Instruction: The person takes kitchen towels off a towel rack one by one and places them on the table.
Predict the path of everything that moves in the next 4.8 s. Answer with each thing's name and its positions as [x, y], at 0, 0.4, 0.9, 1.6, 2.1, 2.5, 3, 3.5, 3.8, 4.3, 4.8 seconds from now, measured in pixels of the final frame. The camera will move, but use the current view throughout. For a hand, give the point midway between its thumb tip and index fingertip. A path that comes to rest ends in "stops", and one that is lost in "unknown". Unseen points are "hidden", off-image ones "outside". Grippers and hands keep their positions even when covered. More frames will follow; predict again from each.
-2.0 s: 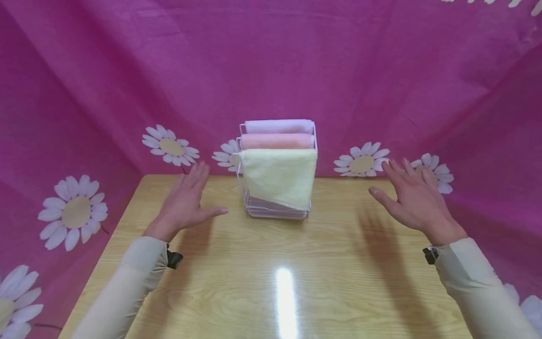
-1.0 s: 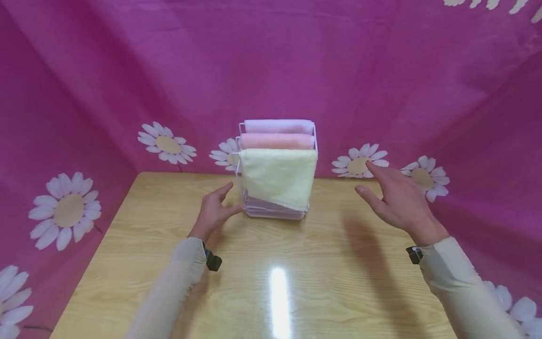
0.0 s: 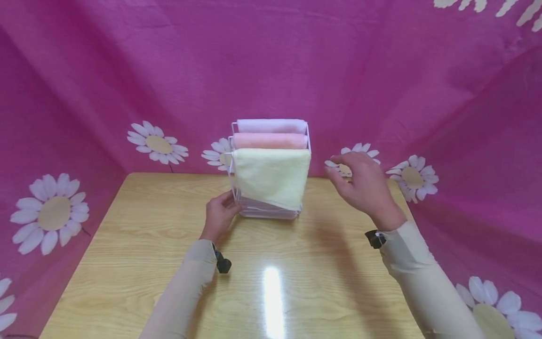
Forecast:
pale yellow towel: [271, 176] [271, 176] [271, 176] [271, 176] [271, 176] [270, 176] [270, 175] [271, 170] [270, 166] [270, 158] [269, 147]
right hand: [329, 166] [316, 159] [299, 154] [278, 152] [273, 155] [274, 156] [274, 153] [275, 148] [274, 143] [273, 133] [274, 123]

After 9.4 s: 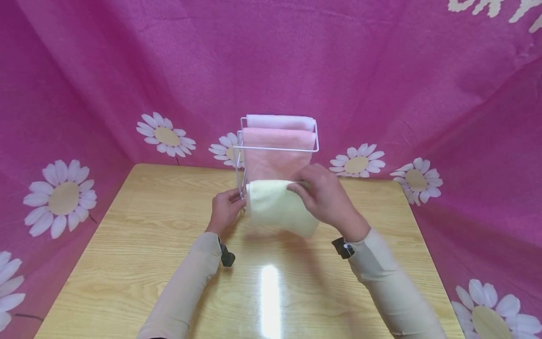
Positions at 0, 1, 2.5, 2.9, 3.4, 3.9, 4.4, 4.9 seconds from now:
pale yellow towel: [285, 207] [282, 211] [282, 219] [282, 224] [282, 230] [280, 242] [278, 249] [280, 256]
right hand: [293, 186] [286, 192] [284, 199] [286, 205] [286, 215] [285, 231] [283, 246] [283, 261]

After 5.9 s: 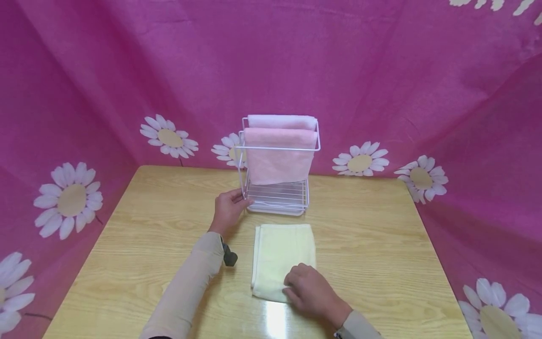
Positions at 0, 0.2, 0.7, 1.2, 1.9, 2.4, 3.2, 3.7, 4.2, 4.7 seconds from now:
right hand: [288, 284] [287, 285] [286, 279] [284, 256] [288, 214] [288, 188] [287, 158] [286, 144] [285, 139] [279, 134]

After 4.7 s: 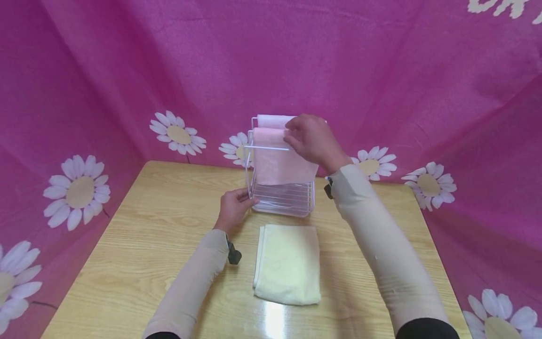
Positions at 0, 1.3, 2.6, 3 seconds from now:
pink towel: [287, 155] [286, 154] [287, 126] [292, 114]
right hand: [288, 135] [289, 135] [296, 107] [302, 95]

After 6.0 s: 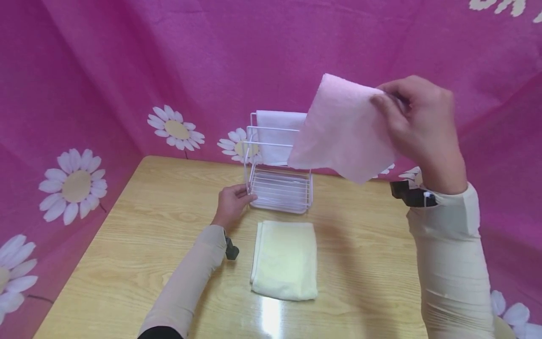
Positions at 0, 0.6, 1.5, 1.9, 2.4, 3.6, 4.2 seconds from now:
pink towel: [347, 130] [363, 144] [377, 178] [376, 193] [374, 202] [354, 208] [354, 211]
right hand: [374, 97] [391, 114] [400, 154] [396, 171] [390, 183] [362, 192] [361, 194]

